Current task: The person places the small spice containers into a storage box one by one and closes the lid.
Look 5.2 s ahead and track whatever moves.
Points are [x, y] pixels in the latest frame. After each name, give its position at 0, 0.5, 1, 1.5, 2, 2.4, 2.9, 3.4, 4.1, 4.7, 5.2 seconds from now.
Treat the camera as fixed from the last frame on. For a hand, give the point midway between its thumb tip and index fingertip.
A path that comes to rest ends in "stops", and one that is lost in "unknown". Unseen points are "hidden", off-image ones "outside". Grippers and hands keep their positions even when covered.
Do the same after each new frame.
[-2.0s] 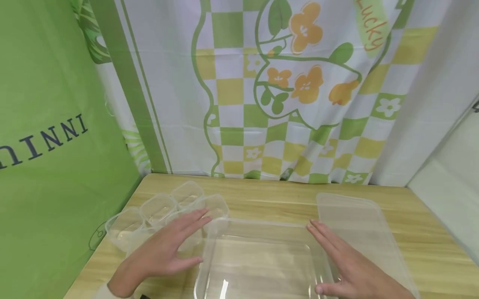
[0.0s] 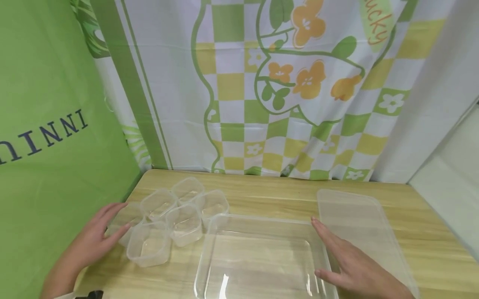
small clear plastic spice container: [126, 222] [126, 222] [126, 223] [127, 224] [125, 221] [122, 213] [123, 206] [144, 208] [187, 215] [222, 230] [256, 256]
left hand: [133, 213] [131, 219] [130, 226] [126, 232] [122, 231] [118, 225] [121, 221] [140, 225] [182, 230] [213, 244] [246, 272]
right hand: [318, 245] [318, 244] [319, 235] [319, 234] stops

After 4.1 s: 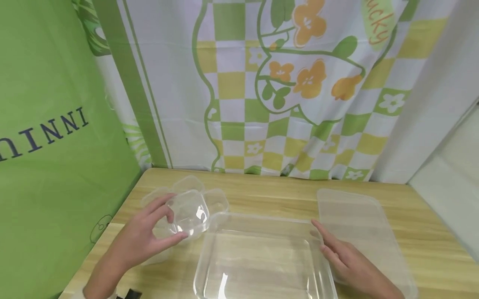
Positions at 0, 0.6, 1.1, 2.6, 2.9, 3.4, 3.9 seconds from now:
small clear plastic spice container: [187, 213] [221, 228] [256, 254] [289, 278] [292, 281] [294, 281] [299, 282]
left hand: [182, 229] [213, 243] [246, 271] [277, 289] [279, 290] [284, 279] [286, 280]

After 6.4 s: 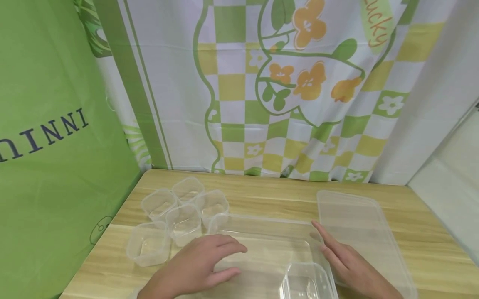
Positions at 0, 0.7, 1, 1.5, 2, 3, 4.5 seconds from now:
left hand: [246, 259] [191, 241] [176, 241] [159, 239] [153, 243] [141, 249] [140, 256]

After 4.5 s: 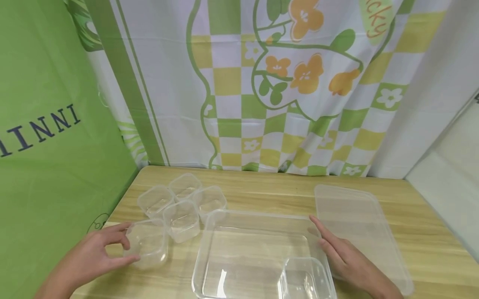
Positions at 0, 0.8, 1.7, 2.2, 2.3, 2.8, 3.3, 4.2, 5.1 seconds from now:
small clear plastic spice container: [147, 243] [147, 235] [176, 219] [212, 217] [218, 217] [244, 222] [262, 227] [278, 229] [282, 238]
left hand: [137, 254] [136, 250] [166, 234] [202, 230] [209, 230] [234, 236] [254, 237] [269, 239] [275, 247]

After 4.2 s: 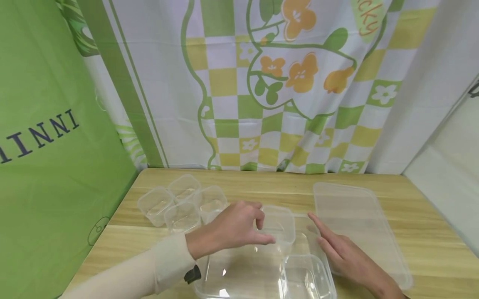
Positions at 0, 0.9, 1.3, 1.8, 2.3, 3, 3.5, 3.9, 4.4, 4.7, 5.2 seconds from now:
small clear plastic spice container: [275, 228] [280, 236] [281, 237] [282, 238] [283, 238] [291, 238] [296, 238] stops
left hand: [268, 237] [273, 245] [274, 246] [272, 242] [273, 241] [281, 240] [286, 240] [287, 237] [278, 228] [264, 220] [230, 206]

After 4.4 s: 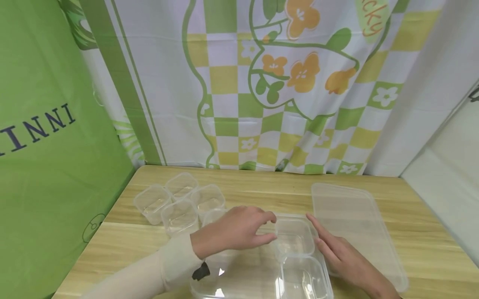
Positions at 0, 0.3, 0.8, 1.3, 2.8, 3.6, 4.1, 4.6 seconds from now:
left hand: [277, 229] [263, 220] [229, 206] [191, 195] [156, 203] [153, 212] [152, 212] [149, 208]

